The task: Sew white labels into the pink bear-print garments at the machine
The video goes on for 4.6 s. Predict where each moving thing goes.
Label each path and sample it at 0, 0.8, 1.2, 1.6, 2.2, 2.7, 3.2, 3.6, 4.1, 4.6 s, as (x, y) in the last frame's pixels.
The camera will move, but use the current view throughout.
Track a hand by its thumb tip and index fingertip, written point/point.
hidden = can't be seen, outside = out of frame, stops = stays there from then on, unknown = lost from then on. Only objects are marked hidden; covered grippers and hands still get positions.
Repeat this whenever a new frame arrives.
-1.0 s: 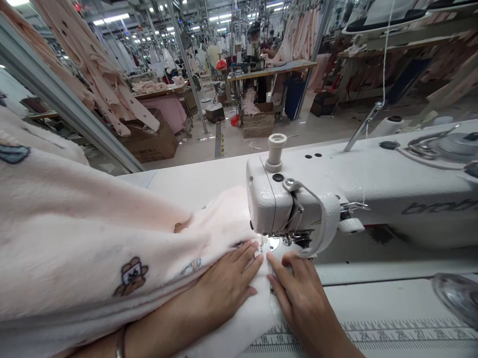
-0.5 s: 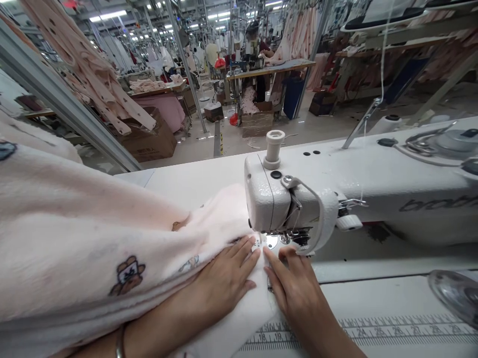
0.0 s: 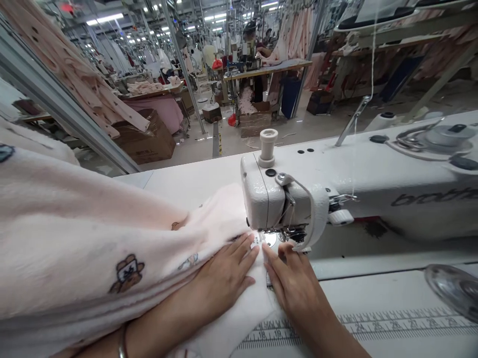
pink bear-print garment with white label: (109, 249) (113, 240) (116, 240) (97, 260) (79, 275) (78, 274) (67, 267) (25, 280) outside (18, 278)
left hand: (252, 279)/(258, 249) (253, 266)/(253, 239) (253, 266)/(254, 239) (238, 300)/(241, 265) (234, 317)/(239, 290) (237, 306)/(238, 273) (248, 261)/(252, 262) (236, 266)/(244, 261) (244, 280)/(234, 285) (241, 284)/(229, 287)
right hand: (271, 264)/(264, 247) (272, 262)/(268, 244) (272, 275)/(263, 255) (272, 318)/(259, 289) (245, 304)/(239, 272) (366, 314)/(347, 278) (257, 276)/(257, 275) (250, 287)/(251, 281) (253, 285)/(253, 291) (238, 297)/(243, 293)

